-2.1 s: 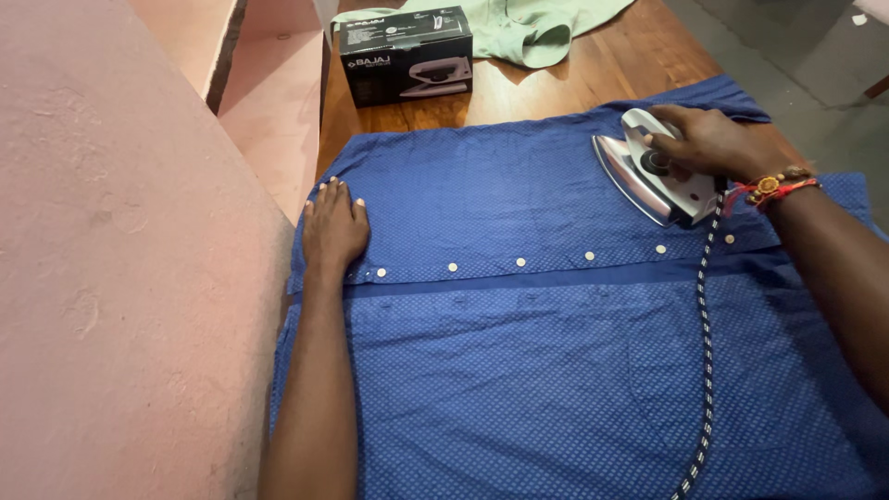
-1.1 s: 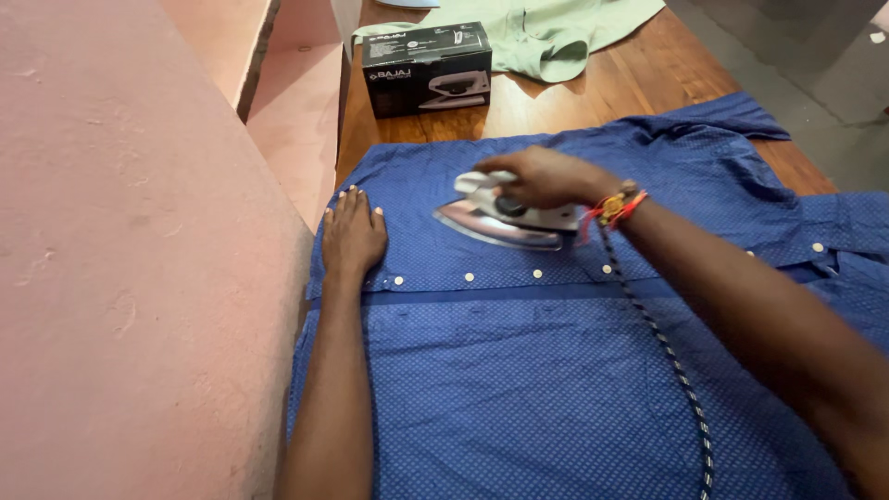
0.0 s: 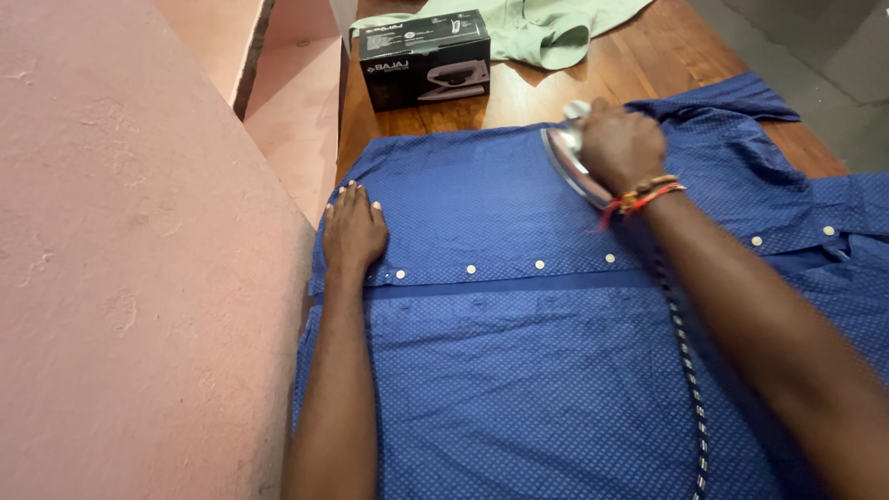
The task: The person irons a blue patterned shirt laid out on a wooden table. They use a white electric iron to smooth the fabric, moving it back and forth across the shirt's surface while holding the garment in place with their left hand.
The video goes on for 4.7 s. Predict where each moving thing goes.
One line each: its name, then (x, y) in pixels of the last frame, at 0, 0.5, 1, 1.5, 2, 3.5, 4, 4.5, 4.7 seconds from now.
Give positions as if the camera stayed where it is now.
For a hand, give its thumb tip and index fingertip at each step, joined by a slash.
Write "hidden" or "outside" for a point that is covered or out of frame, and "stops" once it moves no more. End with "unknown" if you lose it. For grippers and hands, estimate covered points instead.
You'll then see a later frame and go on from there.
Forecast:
white and chrome electric iron: (590, 162) (706, 165) (656, 183) (493, 222) (475, 196) (648, 180) (530, 206) (468, 203) (489, 186)
right hand: (586, 121)/(604, 120) (706, 117)/(738, 120) (645, 149)/(665, 141) (483, 202)/(491, 189) (447, 168)/(474, 159) (634, 141)/(664, 143) (511, 184)/(537, 176) (441, 179)/(469, 169) (463, 158)/(491, 151)

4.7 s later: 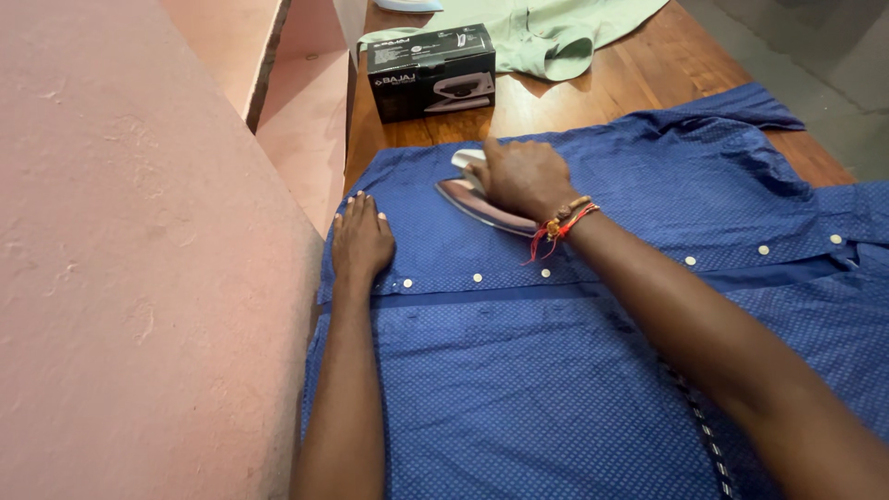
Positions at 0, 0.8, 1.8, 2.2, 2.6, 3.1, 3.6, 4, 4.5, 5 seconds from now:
white and chrome electric iron: (495, 196) (705, 171) (521, 215) (462, 234) (508, 197) (625, 184) (626, 184) (602, 193) (530, 222) (532, 219)
left hand: (380, 215)/(366, 195) (380, 216)/(365, 194) (379, 216)/(364, 195) (380, 215)/(365, 195) (380, 215)/(366, 194) (406, 200)/(415, 147) (558, 189)/(537, 85) (427, 198)/(409, 168) (427, 209)/(420, 182) (701, 488)/(801, 409)
right hand: (469, 168)/(497, 161) (699, 126)/(744, 133) (512, 191)/(522, 159) (438, 215)/(455, 203) (486, 169)/(505, 159) (610, 148)/(625, 130) (616, 144)/(634, 139) (586, 166)/(608, 155) (509, 201)/(518, 186) (511, 196)/(526, 183)

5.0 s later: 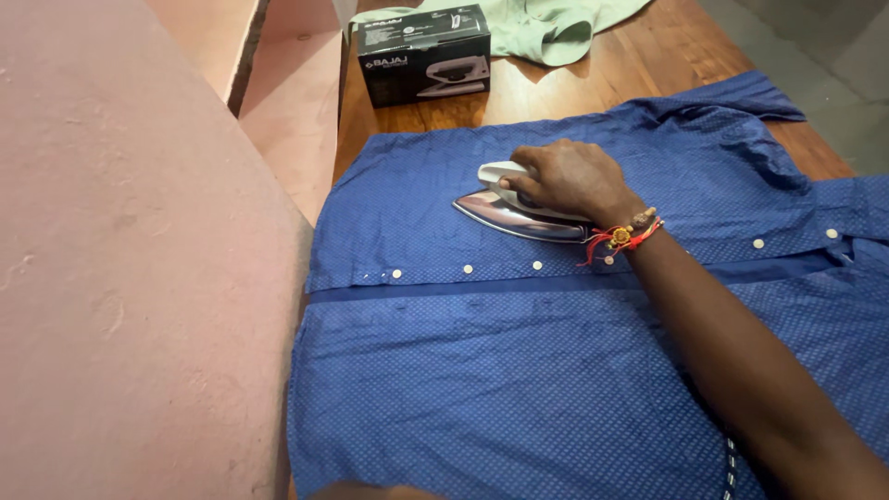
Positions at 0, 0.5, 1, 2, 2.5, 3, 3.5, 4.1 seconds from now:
white and chrome electric iron: (525, 207) (534, 198) (646, 166) (504, 221) (542, 174) (706, 167) (611, 186) (464, 199)
left hand: (690, 496)/(799, 415) (451, 155)/(433, 116) (399, 197)/(371, 178) (400, 200)/(372, 180) (398, 198)/(370, 179) (398, 200)/(370, 180) (398, 201)/(371, 181) (389, 200)/(373, 181)
right hand: (504, 183)/(520, 170) (519, 168)/(540, 159) (635, 129)/(664, 122) (489, 199)/(492, 184) (527, 138)/(551, 138) (707, 124)/(747, 134) (603, 156)/(630, 150) (443, 172)/(469, 162)

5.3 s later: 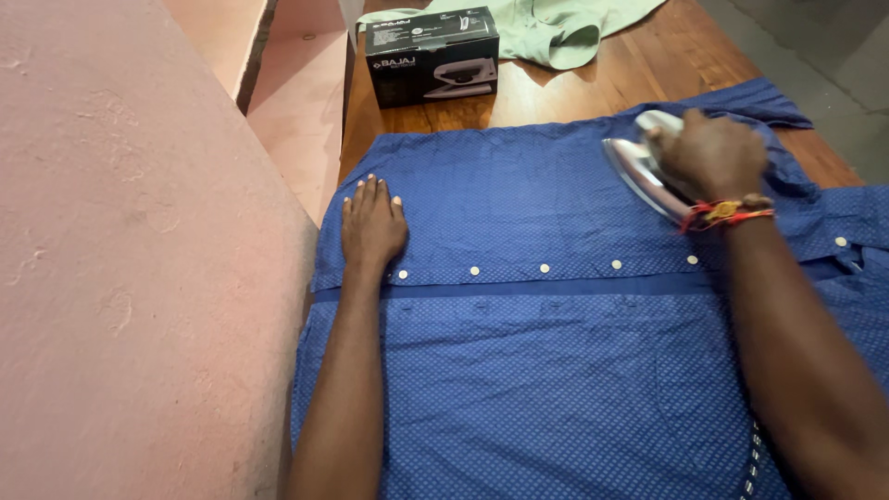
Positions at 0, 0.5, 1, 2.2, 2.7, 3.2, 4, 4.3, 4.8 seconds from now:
white and chrome electric iron: (660, 172) (501, 217) (453, 195) (564, 167) (627, 189) (675, 169) (692, 168) (560, 203) (456, 226)
left hand: (397, 200)/(379, 179) (393, 200)/(376, 179) (377, 194)/(370, 174) (394, 199)/(375, 179) stops
right hand: (652, 130)/(692, 134) (486, 196)/(508, 186) (424, 173)/(453, 159) (542, 127)/(579, 133) (609, 151)/(650, 157) (662, 119)/(700, 135) (681, 123)/(723, 137) (535, 174)/(569, 175) (417, 207)/(454, 202)

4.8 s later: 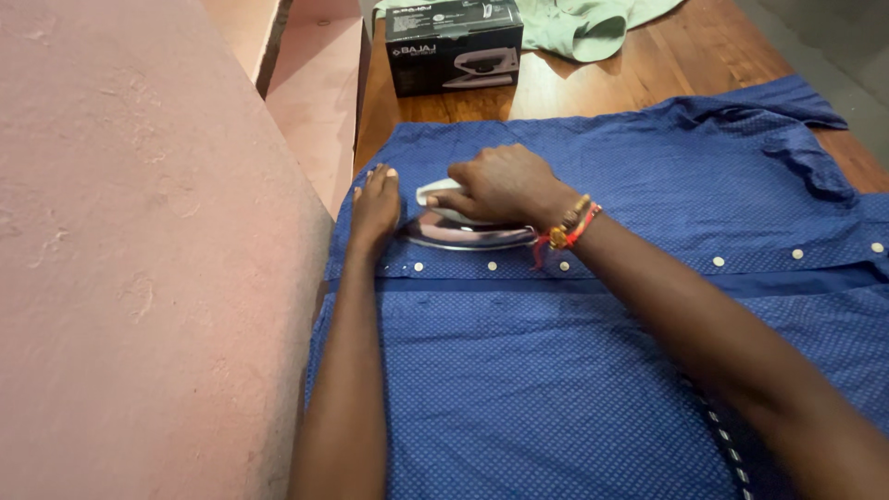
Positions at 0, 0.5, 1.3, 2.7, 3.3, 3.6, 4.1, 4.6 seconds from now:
white and chrome electric iron: (469, 221) (466, 211) (445, 191) (583, 161) (717, 171) (743, 179) (687, 179) (618, 172)
left hand: (391, 174)/(386, 165) (399, 177)/(386, 168) (393, 173)/(385, 167) (405, 191)/(382, 169) stops
right hand: (431, 200)/(469, 195) (417, 187)/(454, 189) (404, 160)/(443, 166) (556, 117)/(592, 129) (705, 117)/(744, 139) (732, 122)/(774, 145) (671, 124)/(707, 142) (593, 124)/(625, 137)

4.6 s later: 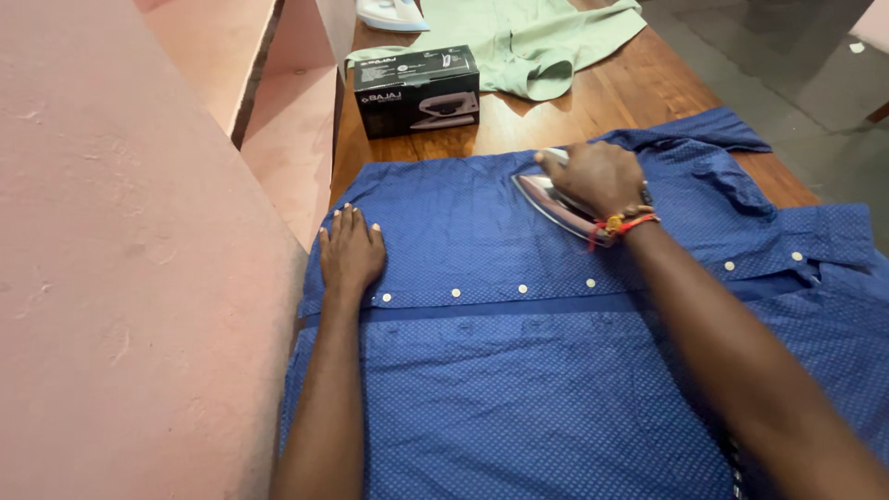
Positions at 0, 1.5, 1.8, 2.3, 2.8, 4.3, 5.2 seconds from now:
white and chrome electric iron: (568, 199) (450, 202) (471, 191) (589, 181) (677, 185) (617, 191) (529, 223)
right hand: (541, 157)/(572, 166) (407, 174)/(445, 179) (434, 160)/(470, 169) (561, 143)/(595, 157) (654, 141)/(692, 161) (590, 149)/(623, 163) (491, 200)/(521, 196)

